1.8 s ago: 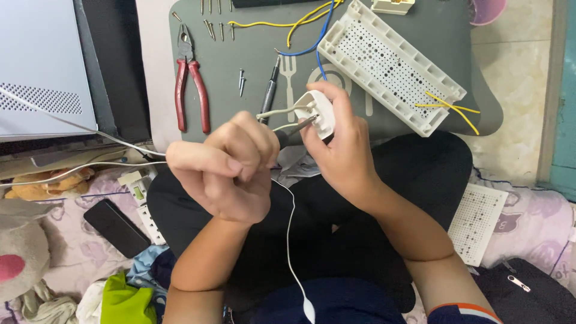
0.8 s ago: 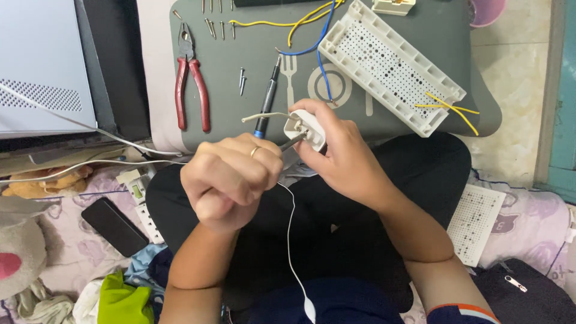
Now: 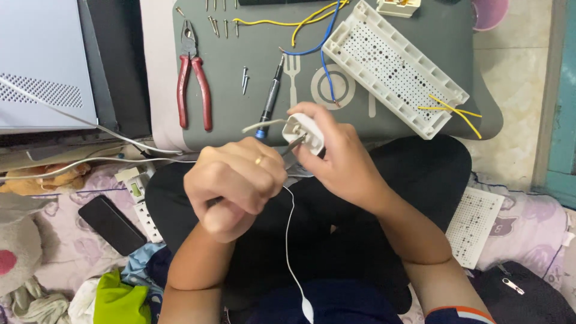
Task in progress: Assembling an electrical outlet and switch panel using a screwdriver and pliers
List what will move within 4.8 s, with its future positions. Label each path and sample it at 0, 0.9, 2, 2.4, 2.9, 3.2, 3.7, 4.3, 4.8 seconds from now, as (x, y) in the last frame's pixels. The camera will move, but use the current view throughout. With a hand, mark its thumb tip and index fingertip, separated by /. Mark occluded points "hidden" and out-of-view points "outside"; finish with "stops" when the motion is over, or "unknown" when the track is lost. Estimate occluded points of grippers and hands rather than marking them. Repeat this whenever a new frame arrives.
white switch with two wires: (303, 134) (302, 125) (304, 135) (286, 150) (298, 177) (299, 180) (315, 154) (327, 166) (332, 164)
black-handled screwdriver: (286, 153) (279, 144) (200, 96) stops
left hand: (254, 195)/(252, 206) (246, 187)/(271, 193) (302, 112)/(315, 69) (276, 78)/(282, 116) (274, 96)/(287, 135) (287, 112)/(294, 140) (307, 113)/(302, 101) (313, 119)/(304, 95) (313, 110)/(309, 87)
right hand: (296, 148)/(291, 116) (302, 139)/(291, 110) (292, 149)/(291, 119) (286, 161)/(283, 129) (288, 152)/(279, 159) (288, 157)/(287, 171) (317, 117)/(303, 127) (318, 125)/(318, 149) (321, 119)/(315, 138)

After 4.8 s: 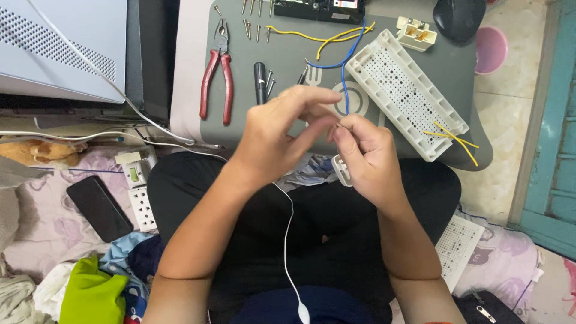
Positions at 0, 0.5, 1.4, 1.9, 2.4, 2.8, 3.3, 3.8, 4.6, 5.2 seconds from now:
white switch with two wires: (342, 170) (350, 163) (348, 161) (347, 163) (348, 175) (348, 186) (355, 185) (352, 188) (354, 163) (356, 146)
red-handled pliers: (219, 65) (220, 55) (302, 88) (323, 123) (324, 146) (325, 150) (319, 153) (313, 156) (316, 148) (313, 155)
left hand: (336, 117)/(338, 95) (234, 100)/(207, 71) (297, 94)/(296, 90) (314, 115)/(311, 108) (332, 112)/(320, 109) (324, 119)/(305, 127) (301, 122)/(318, 110) (315, 144)/(302, 133) (321, 125)/(334, 87) (319, 136)/(309, 124)
right hand: (338, 127)/(329, 144) (356, 121)/(337, 125) (371, 130)/(353, 138) (366, 145)/(350, 146) (348, 166)/(340, 165) (354, 168)/(349, 189) (348, 169)/(341, 187) (339, 168)/(335, 187) (346, 159)/(338, 164) (335, 164)/(341, 160)

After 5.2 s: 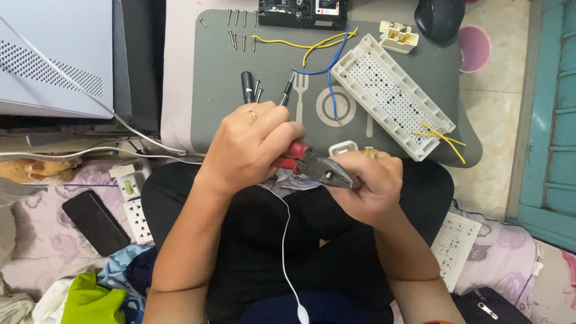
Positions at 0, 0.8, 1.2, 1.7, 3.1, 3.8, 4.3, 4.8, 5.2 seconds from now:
white switch with two wires: (343, 151) (342, 150) (344, 150) (378, 171) hidden (381, 192) (348, 170) (354, 165) (348, 165)
red-handled pliers: (300, 162) (303, 152) (299, 157) (308, 158) (322, 167) (235, 110) (192, 82) (211, 76) (195, 105)
left hand: (305, 143)/(295, 132) (303, 126)/(313, 95) (302, 128)/(315, 101) (304, 133)/(316, 128) (327, 153)/(336, 128) (205, 111)/(202, 97) (186, 98)/(179, 73) (232, 95)/(215, 83) (214, 96)/(224, 78)
right hand: (323, 169)/(328, 165) (339, 160)/(337, 162) (333, 160)/(332, 159) (392, 133)/(384, 134) (356, 182)/(366, 204) (396, 171)/(378, 172) (416, 105)/(403, 111) (418, 100)/(410, 103) (399, 105)/(392, 107)

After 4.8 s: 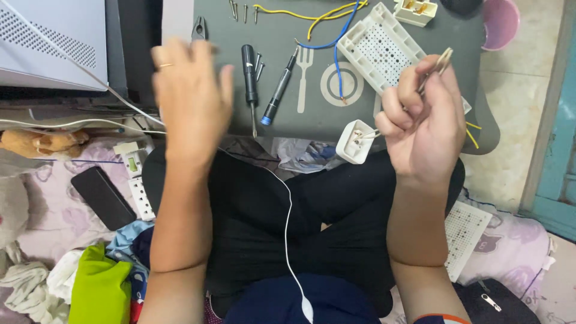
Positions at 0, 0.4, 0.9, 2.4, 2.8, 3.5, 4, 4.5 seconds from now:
white switch with two wires: (356, 142) (349, 142) (343, 139) (251, 59) (204, 62) (215, 76) (232, 65) (240, 89)
red-handled pliers: (199, 38) (171, 49) stops
slim screwdriver with blue cap: (281, 86) (281, 86) (228, 48) hidden (202, 41) stops
white perforated panel with outlet: (392, 59) (392, 59) (392, 59) (403, 54) (404, 56) (366, 70) (371, 68) (376, 64)
left hand: (231, 67)/(213, 53) (213, 68)/(222, 48) (234, 58)/(220, 56) (241, 44)/(253, 44) (175, 49)/(211, 41) (185, 71)/(217, 53) (270, 72)/(241, 50) (268, 103)/(254, 60)
right hand: (430, 71)/(420, 74) (409, 76)/(400, 79) (399, 75)/(390, 74) (386, 87)/(422, 24) (413, 91)/(359, 41) (385, 91)/(323, 65) (393, 88)/(326, 65) (406, 77)/(341, 56)

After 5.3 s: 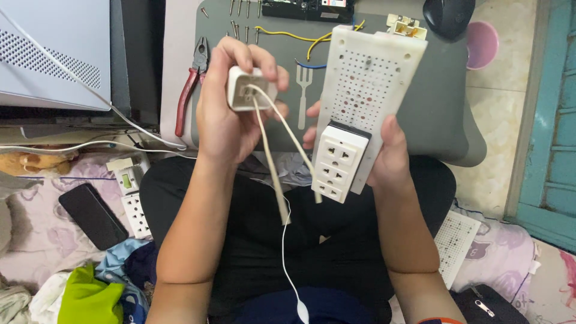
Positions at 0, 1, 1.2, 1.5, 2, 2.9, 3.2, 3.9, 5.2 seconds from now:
white switch with two wires: (249, 89) (250, 175) (251, 175) (255, 175) (281, 172) (327, 91) (333, 108) (347, 105) (346, 126)
white perforated panel with outlet: (362, 108) (341, 120) (343, 118) (343, 118) (339, 122) (347, 117) (328, 130) (330, 131) (324, 142)
left hand: (221, 48)/(248, 69) (300, 153)/(287, 161) (300, 153)/(287, 163) (303, 144)/(289, 167) (305, 164)/(307, 169) (324, 121)/(315, 66) (336, 133)/(335, 91) (286, 108)/(277, 113) (316, 114)/(322, 112)
right hand: (391, 118)/(324, 99) (386, 107)/(304, 115) (387, 104)/(310, 101) (389, 103)/(301, 126) (382, 107)/(310, 97) (382, 98)/(323, 83) (359, 119)/(360, 68) (352, 115)/(344, 73) (346, 129)/(344, 97)

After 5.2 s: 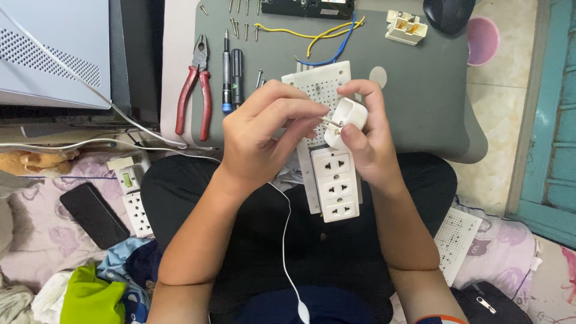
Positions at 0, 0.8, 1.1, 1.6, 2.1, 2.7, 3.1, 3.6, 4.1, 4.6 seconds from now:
white switch with two wires: (346, 123) (348, 125) (356, 120) (353, 122) (347, 125) (343, 128) (340, 128) (324, 123) (309, 119) (324, 127)
white perforated panel with outlet: (324, 140) (327, 142) (334, 141) (331, 140) (331, 138) (327, 140) (334, 142) (333, 149) (343, 141) (343, 141)
left hand: (316, 111)/(322, 109) (319, 111)/(324, 109) (327, 117)/(327, 119) (319, 114)/(317, 113) (323, 121)/(313, 121) (326, 113)/(314, 116) (310, 115)/(330, 103) (327, 145)/(333, 94) (309, 140)/(318, 97) (320, 146)/(343, 114)
right hand: (346, 126)/(344, 94) (349, 128)/(346, 95) (386, 120)/(352, 89) (382, 109)/(348, 79) (377, 125)/(352, 88) (372, 119)/(339, 83) (365, 132)/(350, 96) (351, 133)/(346, 84) (350, 143)/(372, 92) (346, 143)/(363, 95)

